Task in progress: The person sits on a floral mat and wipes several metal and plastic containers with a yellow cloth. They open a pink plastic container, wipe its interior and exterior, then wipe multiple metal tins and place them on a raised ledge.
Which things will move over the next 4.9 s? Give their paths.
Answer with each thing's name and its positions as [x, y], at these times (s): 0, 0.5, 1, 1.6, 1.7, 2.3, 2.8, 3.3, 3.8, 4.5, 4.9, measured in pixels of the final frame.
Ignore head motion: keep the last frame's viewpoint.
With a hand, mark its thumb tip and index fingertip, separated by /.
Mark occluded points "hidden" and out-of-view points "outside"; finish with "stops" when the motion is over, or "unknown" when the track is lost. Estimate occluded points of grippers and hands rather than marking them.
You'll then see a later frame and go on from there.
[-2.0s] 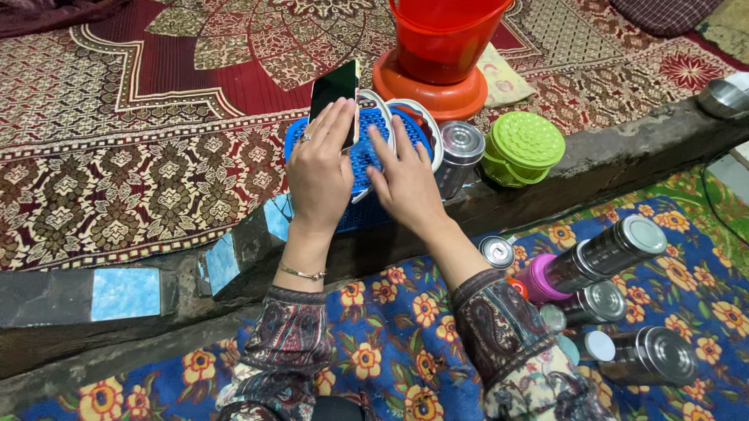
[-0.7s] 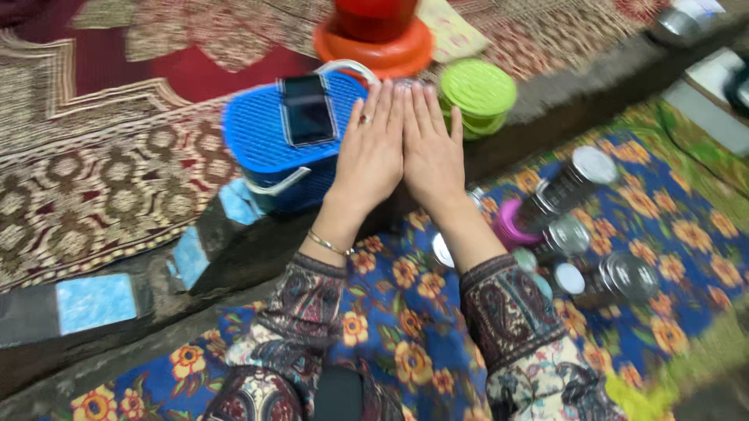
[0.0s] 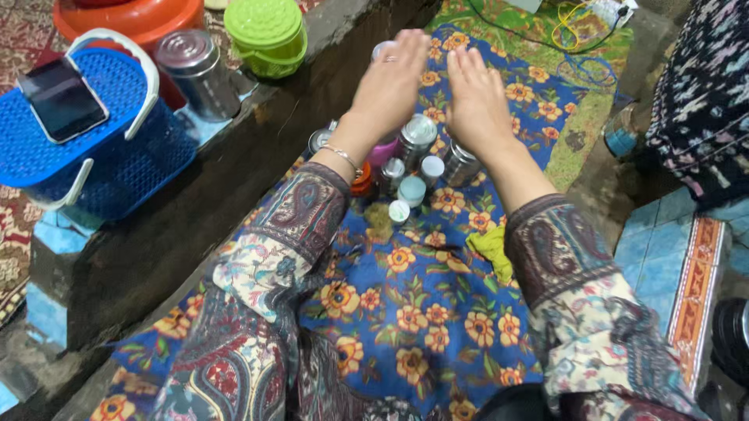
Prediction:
slim steel canister: [384, 54] [394, 73] [461, 81] [491, 124] [491, 125] [498, 132] stops
wide steel canister: [371, 115] [392, 115] [386, 100] [425, 104] [427, 104] [426, 112] stops
translucent pink plastic container: [382, 156] [382, 156] [382, 156] [382, 156] [382, 156] [371, 147] [375, 137] [383, 172] [383, 262] [387, 261] [392, 260]
round pink lid: [384, 146] [384, 146] [384, 146] [384, 146] [384, 146] [375, 133] [375, 119] [393, 147] [384, 254] [389, 253] [394, 253]
left hand: [407, 77]/[421, 35] [400, 120]/[360, 70] [399, 125]/[374, 76] [431, 127]/[418, 81] [432, 126]/[421, 80] [396, 162]/[376, 111] [388, 144]/[372, 91] [385, 179]/[395, 104] [379, 279]/[393, 222] [378, 277]/[401, 217] [381, 276]/[405, 218]
right hand: [453, 99]/[454, 51] [388, 77]/[406, 26] [459, 90]/[483, 55] [482, 137]/[507, 107] [482, 137]/[507, 109] [470, 128]/[477, 109] [445, 143]/[446, 127] [403, 163]/[413, 131] [397, 228]/[400, 227] [402, 213]/[407, 227] [412, 212]/[411, 225]

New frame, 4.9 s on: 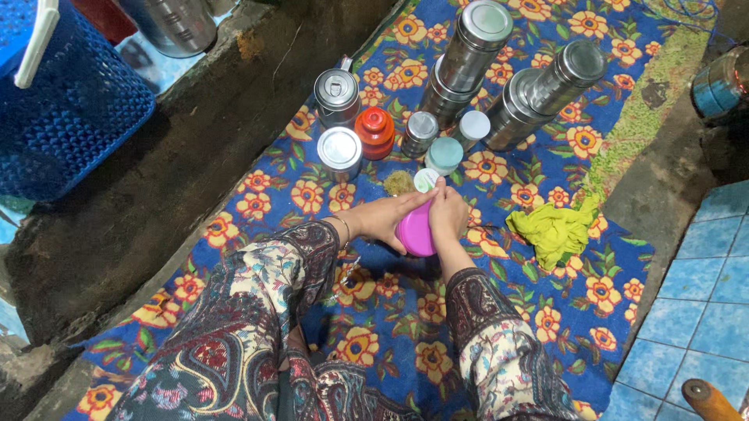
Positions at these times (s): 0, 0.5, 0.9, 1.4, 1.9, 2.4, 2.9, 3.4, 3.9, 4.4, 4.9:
translucent pink plastic container: [414, 233] [407, 220] [440, 205] [483, 247] [508, 200] [540, 217] [536, 203] [500, 174] [460, 185] [456, 167] [453, 171]
round pink lid: [418, 227] [508, 239] [541, 234] [561, 246] [564, 244] [584, 263] [573, 256] [556, 243] [479, 256] [494, 232] [453, 250]
small red spoon: hidden [402, 209] [434, 192] [490, 224] [504, 181] [547, 191] [538, 173] [491, 190] [464, 206] [478, 167] [450, 197]
left hand: [402, 253]/[434, 187] [392, 250]/[408, 187] [426, 239]/[427, 184] [459, 272]/[486, 221] [512, 238]/[500, 175] [530, 258]/[536, 198] [516, 242]/[518, 184] [489, 214]/[478, 166] [457, 223]/[461, 179] [452, 205]/[438, 162] [443, 218]/[448, 173]
right hand: [442, 177]/[439, 191] [543, 220]/[528, 232] [577, 222]/[561, 231] [591, 237]/[573, 246] [599, 240]/[581, 247] [616, 256]/[598, 211] [609, 251]/[586, 254] [603, 239]/[584, 244] [469, 210]/[474, 209] [500, 186]/[504, 179] [462, 201]/[456, 201]

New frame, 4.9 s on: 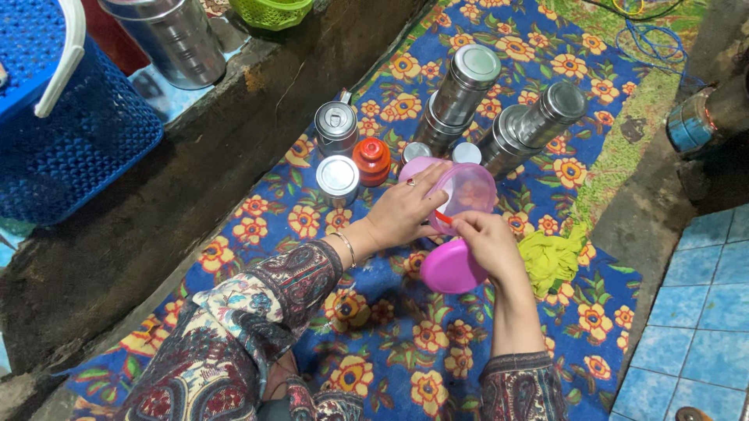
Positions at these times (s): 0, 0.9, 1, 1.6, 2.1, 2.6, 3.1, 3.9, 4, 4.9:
translucent pink plastic container: [453, 193] [448, 191] [447, 190] [469, 212] [467, 202] [437, 226] [436, 234] [430, 232] [433, 232] [400, 254]
round pink lid: [453, 268] [515, 252] [516, 250] [508, 264] [482, 254] [494, 261] [496, 263] [501, 277] [485, 284] [438, 257]
small red spoon: [445, 219] [518, 187] [519, 183] [490, 214] [481, 209] [487, 211] [493, 206] [482, 238] [461, 247] [404, 271]
left hand: [440, 239]/[444, 196] [444, 225]/[427, 169] [443, 225]/[429, 163] [461, 250]/[457, 201] [458, 242]/[455, 193] [429, 260]/[419, 208] [427, 262]/[415, 219] [422, 264]/[411, 223] [424, 268]/[413, 225] [392, 284]/[399, 234]
right hand: [456, 222]/[451, 223] [546, 210]/[543, 204] [547, 210]/[545, 201] [509, 222]/[514, 217] [508, 218]/[500, 218] [525, 223]/[520, 223] [528, 230]/[526, 222] [509, 239]/[509, 236] [479, 247]/[483, 241] [465, 239]/[463, 227]

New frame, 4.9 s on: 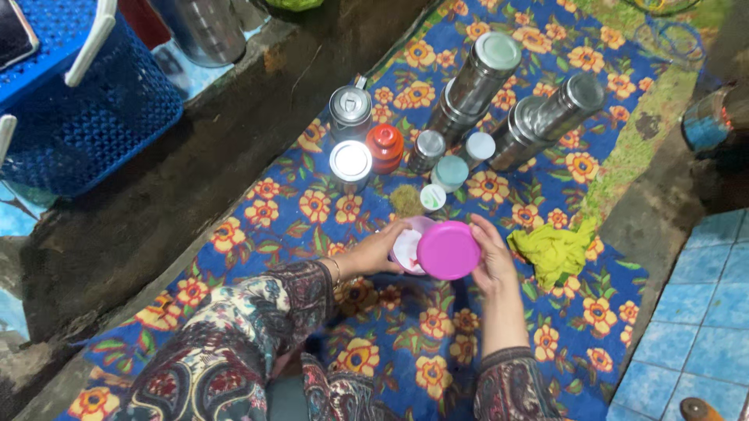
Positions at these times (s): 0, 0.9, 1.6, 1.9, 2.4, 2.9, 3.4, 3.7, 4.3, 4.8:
translucent pink plastic container: [411, 246] [405, 250] [416, 252] [416, 252] [413, 252] [412, 255] [415, 254] [415, 254] [416, 256] [432, 258]
round pink lid: [448, 250] [410, 244] [419, 245] [418, 243] [408, 251] [408, 251] [415, 247] [415, 248] [418, 250] [436, 251]
yellow cloth: [552, 251] [552, 251] [535, 246] [440, 263] [424, 245] [432, 247] [428, 236] [425, 229] [425, 233] [443, 273]
left hand: [402, 274]/[411, 226] [403, 241]/[400, 227] [405, 258]/[396, 204] [412, 275]/[413, 210] [409, 275]/[411, 211] [410, 278]/[411, 212] [411, 280]/[413, 215] [411, 279]/[411, 216] [406, 280]/[415, 217] [423, 283]/[414, 220]
right hand: [476, 233]/[474, 221] [423, 225]/[427, 215] [541, 236]/[542, 235] [449, 253]/[453, 245] [407, 252]/[410, 241] [408, 242]/[411, 235] [419, 234]/[424, 229] [428, 225]/[437, 209] [424, 229]/[426, 213] [450, 259]/[470, 248]

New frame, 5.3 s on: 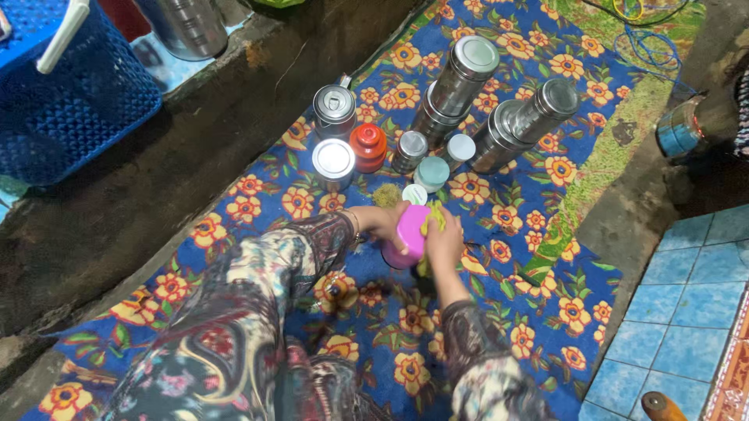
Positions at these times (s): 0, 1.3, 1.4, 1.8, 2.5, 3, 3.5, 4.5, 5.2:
translucent pink plastic container: [405, 243] [407, 233] [408, 243] [415, 251] [416, 245] [418, 250] [419, 253] stops
round pink lid: [414, 230] [409, 227] [408, 236] [417, 245] [417, 238] [418, 244] [420, 246] stops
yellow cloth: [433, 221] [427, 241] [425, 229] [436, 243] [437, 230] [432, 225] [438, 228] [445, 248] [450, 252]
left hand: [401, 257]/[405, 203] [406, 217]/[396, 210] [408, 220]/[398, 212] [413, 217]/[404, 206] [412, 218]/[403, 210] [414, 224]/[405, 215] [424, 224]/[419, 214] [419, 226]/[410, 215] [407, 211]/[404, 207]
right hand: [431, 219]/[442, 208] [415, 247]/[431, 232] [418, 239]/[431, 221] [432, 237]/[446, 226] [435, 227]/[440, 220] [430, 222]/[431, 217] [431, 227]/[436, 216] [440, 246]/[450, 235] [446, 246]/[453, 241]

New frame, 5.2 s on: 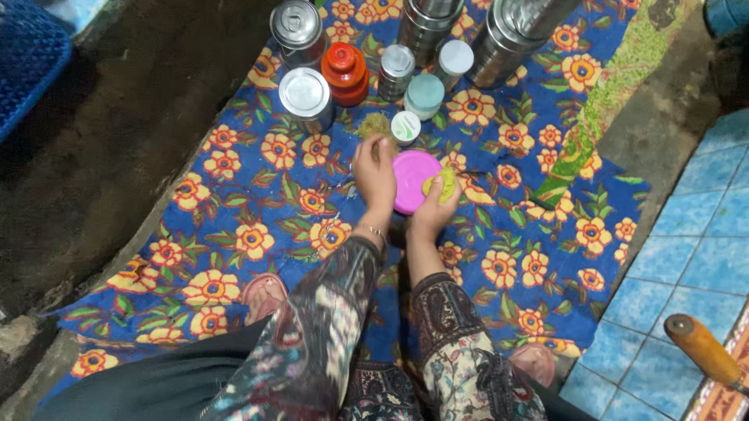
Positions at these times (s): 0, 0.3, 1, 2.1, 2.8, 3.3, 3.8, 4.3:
round pink lid: [414, 181] [407, 181] [411, 186] [412, 182] [412, 184] [411, 166] [408, 182] [410, 187]
yellow cloth: [441, 185] [430, 163] [425, 164] [434, 205] [433, 203] [442, 188] [432, 146] [429, 157]
left hand: [389, 142]/[385, 138] [389, 161]/[386, 155] [398, 161]/[398, 156] [402, 160]/[394, 149] [402, 162]/[396, 150] [401, 159]/[399, 149] [386, 156]/[398, 150] [407, 157]/[413, 154]
right hand: [437, 179]/[445, 172] [424, 160]/[428, 151] [416, 166]/[423, 154] [443, 204]/[427, 187] [443, 198]/[422, 181] [413, 199]/[417, 178] [413, 166]/[425, 142] [417, 171]/[431, 148]

